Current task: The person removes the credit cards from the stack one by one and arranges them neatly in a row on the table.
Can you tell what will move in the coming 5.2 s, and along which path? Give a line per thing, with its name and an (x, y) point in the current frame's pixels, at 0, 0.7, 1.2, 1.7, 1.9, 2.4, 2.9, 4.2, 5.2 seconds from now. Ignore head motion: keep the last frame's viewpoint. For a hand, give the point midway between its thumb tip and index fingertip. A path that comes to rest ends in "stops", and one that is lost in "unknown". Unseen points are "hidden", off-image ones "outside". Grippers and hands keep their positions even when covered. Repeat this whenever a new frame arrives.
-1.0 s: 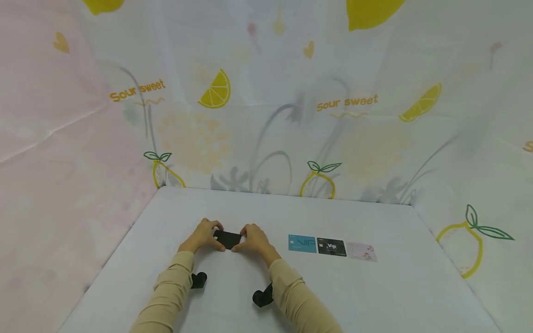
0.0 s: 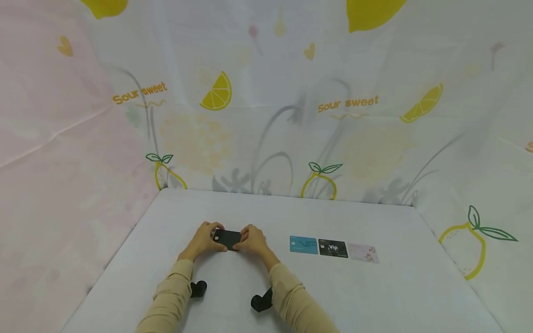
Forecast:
plain black credit card: (227, 239) (228, 239) (231, 238) (241, 234) (247, 232) (257, 233) (264, 234) (273, 241) (273, 241)
left hand: (220, 241) (219, 242) (220, 240) (228, 236) (233, 235) (244, 234) (251, 234) (261, 241) (262, 242)
right hand: (232, 241) (230, 242) (234, 241) (244, 236) (250, 236) (260, 235) (268, 236) (277, 243) (278, 243)

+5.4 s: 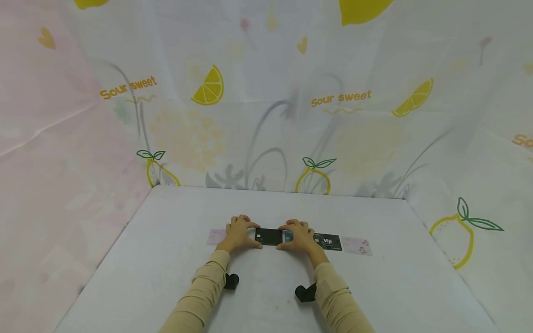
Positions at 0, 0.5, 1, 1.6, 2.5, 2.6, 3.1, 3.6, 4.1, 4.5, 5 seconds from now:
left hand: (257, 238) (257, 238) (257, 238) (256, 238) (246, 237) (240, 238) (217, 239) stops
right hand: (273, 238) (273, 239) (273, 239) (273, 238) (266, 233) (261, 233) (238, 235) (223, 242) stops

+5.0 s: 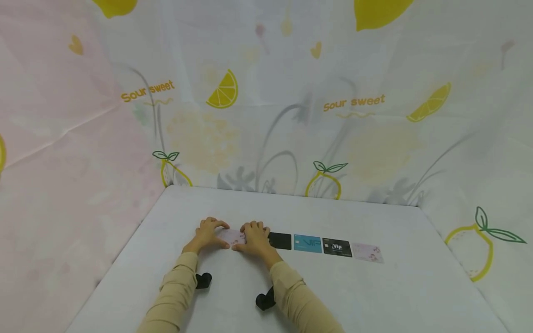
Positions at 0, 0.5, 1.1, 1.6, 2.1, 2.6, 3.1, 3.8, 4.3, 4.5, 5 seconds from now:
pink floral credit card: (232, 238) (232, 238) (231, 240) (232, 241) (232, 240) (232, 239) (233, 237) (239, 230) (245, 229) (246, 230) (248, 233)
left hand: (223, 238) (223, 239) (223, 241) (221, 242) (221, 241) (220, 239) (224, 238) (227, 232) (234, 230) stops
right hand: (232, 240) (233, 243) (233, 246) (235, 247) (236, 247) (235, 245) (235, 240) (242, 235) (249, 232) stops

